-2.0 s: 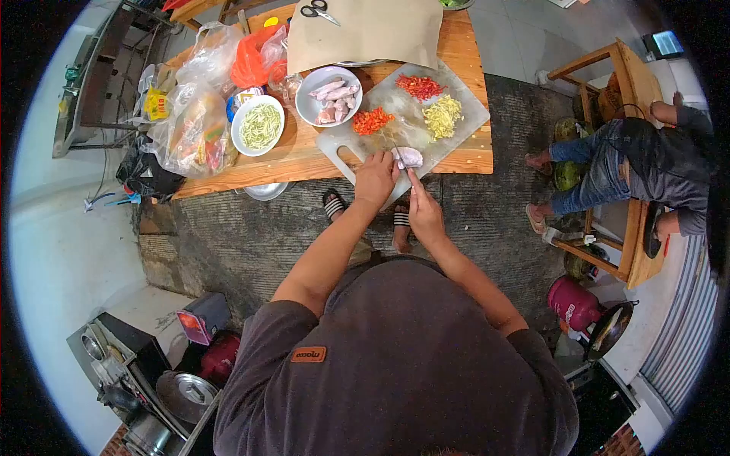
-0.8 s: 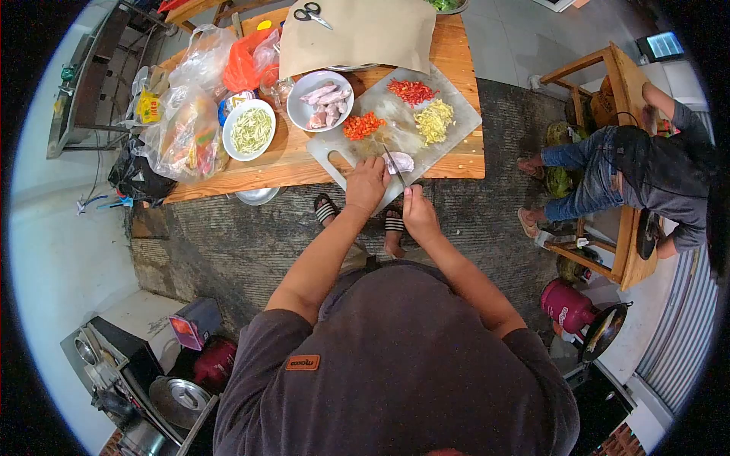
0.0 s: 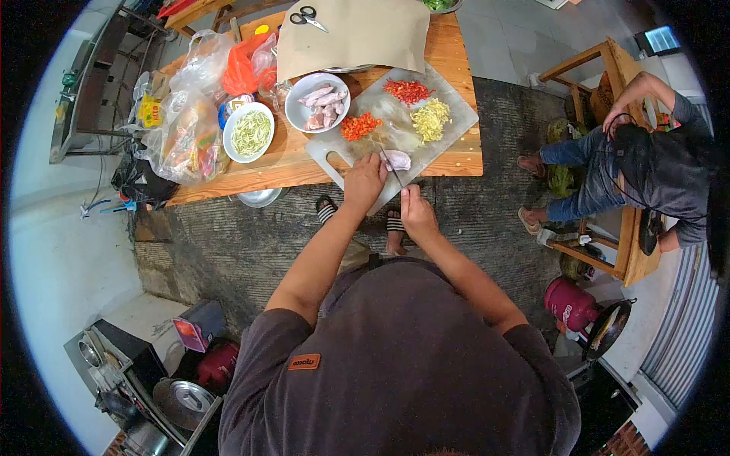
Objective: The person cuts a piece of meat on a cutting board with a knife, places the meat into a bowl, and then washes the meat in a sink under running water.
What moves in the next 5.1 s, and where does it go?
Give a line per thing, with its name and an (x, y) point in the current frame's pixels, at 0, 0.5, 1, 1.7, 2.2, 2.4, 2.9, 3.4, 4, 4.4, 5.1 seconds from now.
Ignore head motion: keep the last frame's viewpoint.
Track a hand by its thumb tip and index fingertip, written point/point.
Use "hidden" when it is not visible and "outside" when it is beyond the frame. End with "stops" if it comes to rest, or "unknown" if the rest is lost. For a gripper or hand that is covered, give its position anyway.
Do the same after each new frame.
kitchen knife: (392, 169) (405, 176) (401, 178) (395, 173) (395, 172) (395, 176) (394, 161) (397, 177) stops
right hand: (405, 191)/(409, 193) (416, 197)/(418, 197) (411, 196)/(414, 196) (400, 188)/(406, 190) (397, 186)/(406, 188) (397, 188)/(405, 189) (405, 174)/(410, 177) (402, 195)/(409, 195) (396, 192)/(403, 193) (398, 193)/(407, 194) (403, 198)/(411, 197)

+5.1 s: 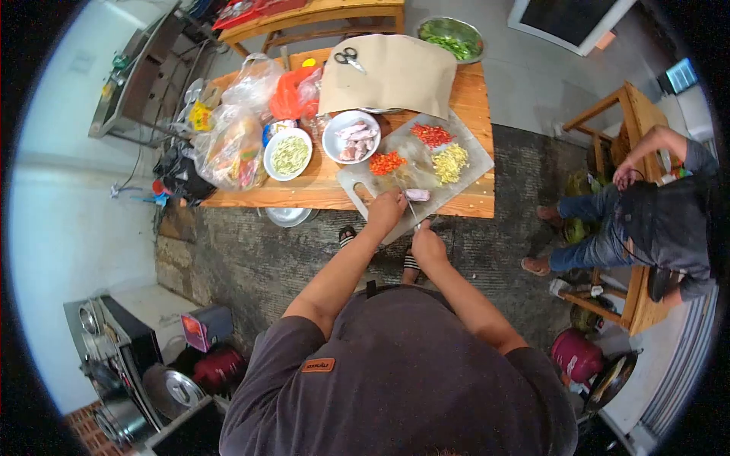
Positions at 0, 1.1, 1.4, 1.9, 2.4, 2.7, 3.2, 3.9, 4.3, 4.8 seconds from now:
kitchen knife: (414, 213) (428, 209) (428, 192) (430, 172) (433, 169) (436, 172) (437, 171) (416, 205) (409, 209) (408, 208)
left hand: (403, 196)/(398, 195) (400, 199)/(392, 197) (394, 198)/(388, 197) (401, 204)/(397, 190) (404, 197)/(407, 196) (408, 200)/(406, 203) (407, 202)/(399, 194) (401, 212)/(394, 199) stops
right hand: (417, 230)/(424, 231) (424, 229)/(437, 232) (411, 206)/(424, 212) (417, 191)/(426, 192) (422, 191)/(430, 191) (422, 194)/(432, 193) (425, 192)/(434, 193) (418, 223)/(427, 218) (410, 227)/(419, 225) (409, 227)/(417, 225)

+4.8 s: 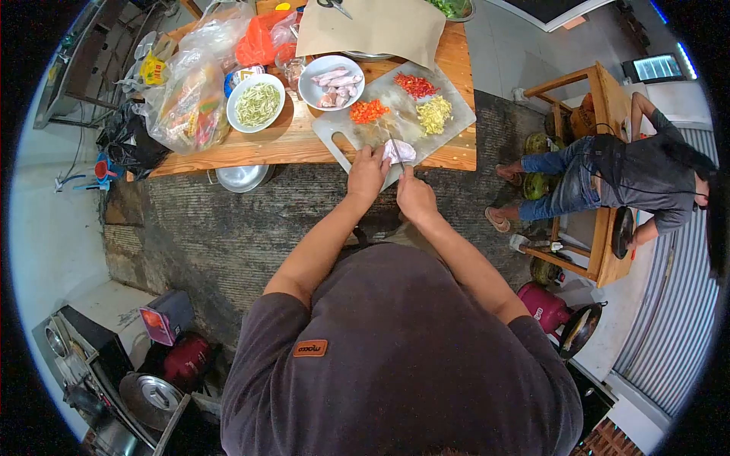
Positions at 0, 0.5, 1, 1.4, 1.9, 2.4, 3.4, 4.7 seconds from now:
right hand: (402, 178)/(408, 176) (400, 168)/(408, 169) (396, 168)/(404, 171) (396, 177)/(405, 179) (395, 175)/(402, 177) (407, 170)/(416, 174) (401, 190)/(408, 193) (399, 181)/(408, 185)

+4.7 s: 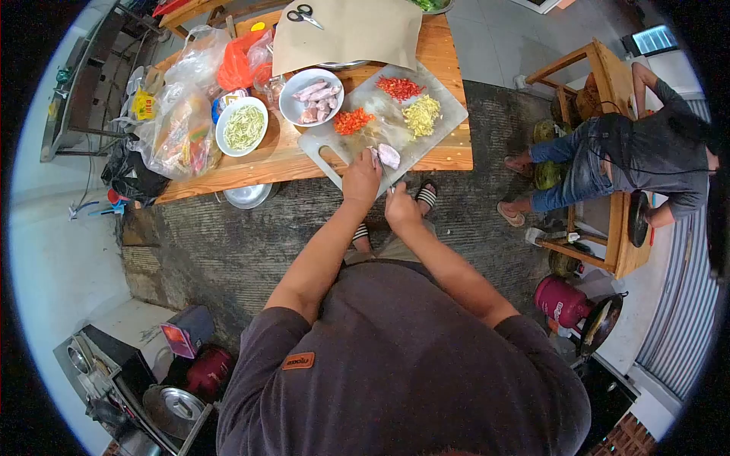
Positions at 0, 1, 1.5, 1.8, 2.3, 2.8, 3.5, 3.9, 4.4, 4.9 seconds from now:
kitchen knife: (384, 176) (391, 184) (415, 190) (421, 191) (426, 187) (427, 185) (424, 183) (425, 181) (430, 183) (433, 188)
raw chicken wing: (389, 156) (389, 156) (389, 156) (389, 156) (389, 156) (389, 156) (389, 156) (389, 156) (393, 160) (365, 134)
small raw chicken piece: (374, 157) (357, 163) (363, 147) (323, 115) (290, 94) (288, 95) (282, 97) (293, 100) stops
left hand: (376, 162)/(368, 159) (354, 162)/(363, 164) (371, 154)/(357, 144) (331, 121)/(319, 112) (310, 107)/(297, 100) (315, 109)/(297, 100) (289, 95)/(284, 99) (343, 127)/(340, 111) (389, 165)/(394, 155) (373, 143)/(368, 135)
right hand: (390, 190)/(400, 192) (399, 201)/(410, 201) (419, 208)/(429, 210) (427, 211)/(437, 213) (431, 205)/(439, 205) (431, 207)/(439, 204) (429, 202)/(437, 203) (428, 201)/(437, 204) (432, 205)/(440, 206) (437, 208)/(446, 213)

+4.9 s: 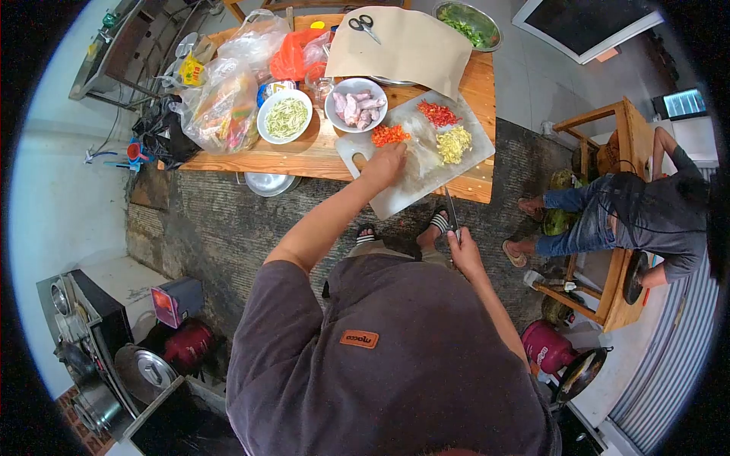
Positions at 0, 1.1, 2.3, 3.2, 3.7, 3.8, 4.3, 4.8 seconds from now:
left hand: (406, 161)/(403, 152) (378, 106)/(377, 99) (371, 125)/(362, 115) (373, 120)/(356, 125) (374, 116)/(358, 120) (373, 114)/(358, 119) (375, 118)/(359, 122) (371, 113)/(357, 123)

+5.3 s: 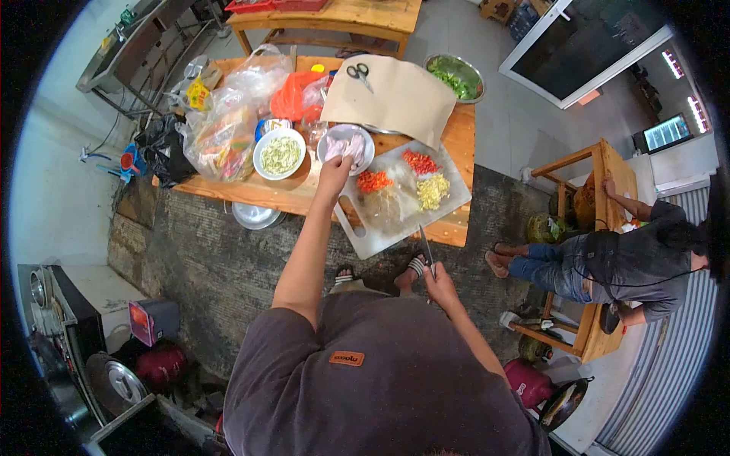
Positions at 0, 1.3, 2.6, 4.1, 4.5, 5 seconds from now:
raw chicken wing: (352, 149) (387, 215) stops
left hand: (349, 157)/(350, 169) (379, 206)/(366, 207) (325, 146)/(324, 148) (328, 137)/(322, 140) (316, 133)/(319, 132) (329, 139)/(336, 137)

